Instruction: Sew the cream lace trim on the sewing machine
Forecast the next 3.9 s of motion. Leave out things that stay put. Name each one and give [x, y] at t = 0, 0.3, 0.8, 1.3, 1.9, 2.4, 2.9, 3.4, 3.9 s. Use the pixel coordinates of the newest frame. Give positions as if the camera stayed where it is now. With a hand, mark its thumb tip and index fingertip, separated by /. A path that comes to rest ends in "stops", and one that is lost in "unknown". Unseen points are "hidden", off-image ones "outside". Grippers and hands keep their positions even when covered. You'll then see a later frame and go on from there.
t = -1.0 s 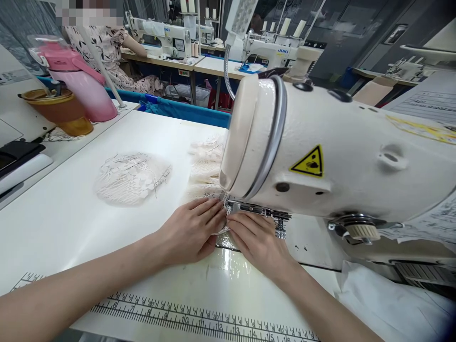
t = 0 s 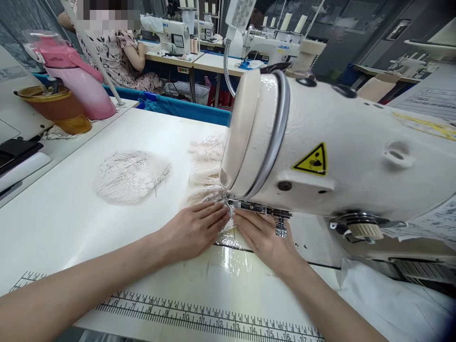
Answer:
cream lace piece: [221, 209] [219, 207] [217, 203] [216, 200] [214, 197] [212, 194] [210, 195] [209, 192] [208, 191]
left hand: [221, 230]/[232, 216] [213, 226]/[228, 216] [214, 225]/[227, 212] [215, 227]/[228, 213] [222, 230]/[229, 211] [225, 227]/[229, 210] [226, 226]/[231, 212] [226, 227]/[229, 210] [226, 226]/[228, 207]
right hand: [243, 218]/[234, 218] [238, 227]/[226, 224] [236, 229]/[224, 223] [230, 234]/[223, 224] [236, 229]/[231, 218] [240, 223]/[235, 212] [239, 225]/[234, 211] [232, 227]/[231, 209] [233, 228]/[231, 211]

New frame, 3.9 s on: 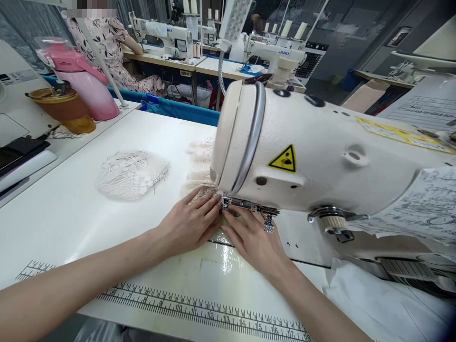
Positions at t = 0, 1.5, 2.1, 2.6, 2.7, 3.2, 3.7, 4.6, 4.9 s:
cream lace piece: [133, 174] [146, 185] [204, 260] [206, 238] [206, 238] [206, 238] [207, 229] [215, 210] [215, 219]
left hand: [220, 223]/[223, 206] [166, 200]/[170, 207] [218, 242]/[226, 226] [217, 223]/[225, 209] [217, 224]/[226, 210] [217, 225]/[227, 210] [209, 259]/[217, 231] [212, 217]/[214, 224] [212, 221]/[226, 211]
right hand: [227, 225]/[226, 210] [238, 218]/[237, 212] [244, 227]/[227, 225] [244, 223]/[229, 214] [244, 223]/[229, 215] [245, 224]/[229, 214] [243, 224]/[228, 218] [234, 224]/[222, 224] [232, 224]/[220, 225]

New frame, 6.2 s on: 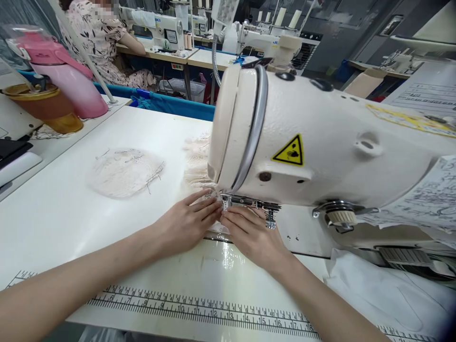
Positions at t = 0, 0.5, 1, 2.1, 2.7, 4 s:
cream lace piece: [215, 213] [211, 209] [213, 204] [215, 202] [216, 208] [210, 218]
left hand: [213, 222]/[223, 213] [207, 216]/[219, 209] [208, 221]/[218, 207] [216, 225]/[221, 207] [209, 218]/[219, 216] [212, 231]/[200, 238]
right hand: [232, 223]/[222, 219] [226, 223]/[216, 221] [229, 222]/[219, 220] [235, 217]/[226, 213] [235, 219]/[222, 216] [227, 235]/[221, 233]

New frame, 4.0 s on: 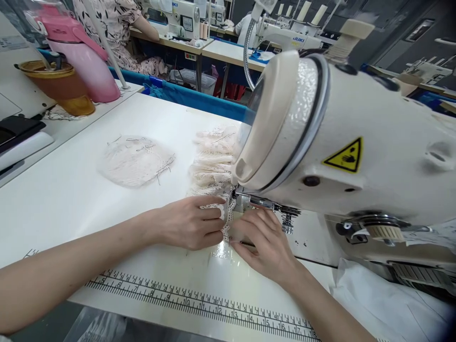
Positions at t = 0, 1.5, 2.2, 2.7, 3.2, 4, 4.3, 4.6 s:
cream lace piece: [221, 215] [221, 214] [226, 213] [228, 205] [223, 198] [216, 186] [213, 184] [212, 181]
left hand: [224, 229]/[210, 235] [210, 223]/[233, 206] [218, 228]/[235, 207] [224, 228]/[239, 213] [223, 218]/[224, 213] [222, 219]/[233, 206] [224, 220]/[235, 208] [225, 218]/[235, 205]
right hand: [237, 234]/[231, 231] [232, 231]/[223, 235] [244, 224]/[237, 226] [247, 220]/[239, 219] [236, 226]/[229, 222] [239, 222]/[236, 212] [242, 220]/[239, 208] [242, 218]/[239, 203]

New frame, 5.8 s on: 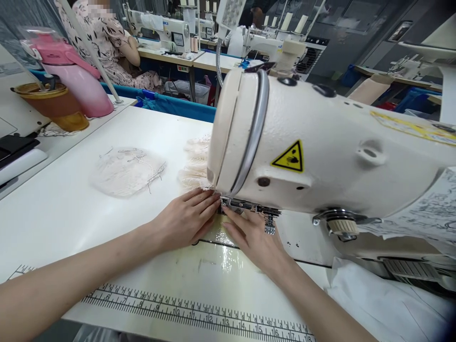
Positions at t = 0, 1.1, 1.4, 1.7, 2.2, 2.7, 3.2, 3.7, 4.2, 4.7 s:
cream lace piece: [128, 171] [128, 171] [130, 168] [130, 168] [60, 132] [171, 254] [210, 272] [209, 247] stops
left hand: [216, 220]/[219, 208] [190, 192]/[183, 193] [138, 179]/[137, 181] [133, 178]/[137, 183] [15, 96]/[35, 103] [183, 207]/[178, 209] [222, 251]/[226, 225] [221, 233]/[225, 212] stops
right hand: [228, 222]/[223, 207] [244, 216]/[234, 203] [241, 215]/[234, 202] [241, 214]/[234, 202] [238, 212]/[234, 202] [240, 211]/[236, 202] [243, 222]/[227, 214] [242, 219]/[230, 207] [242, 218]/[231, 204] [243, 219]/[232, 203]

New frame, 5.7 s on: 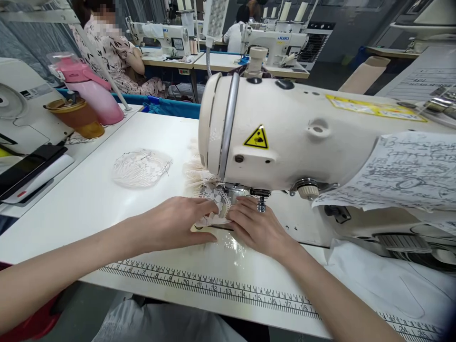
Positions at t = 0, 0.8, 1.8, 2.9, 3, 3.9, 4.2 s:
cream lace piece: [216, 210] [214, 207] [219, 211] [215, 204] [215, 204] [222, 205] [222, 203]
left hand: [215, 226]/[213, 218] [214, 216]/[216, 222] [215, 220]/[226, 214] [201, 210]/[214, 207] [200, 210]/[214, 207] [215, 216]/[226, 201] [217, 215]/[226, 198]
right hand: [232, 220]/[229, 220] [230, 222]/[224, 216] [236, 211]/[228, 211] [228, 215]/[218, 216] [230, 213]/[219, 215] [237, 207]/[229, 204] [235, 203]/[228, 203]

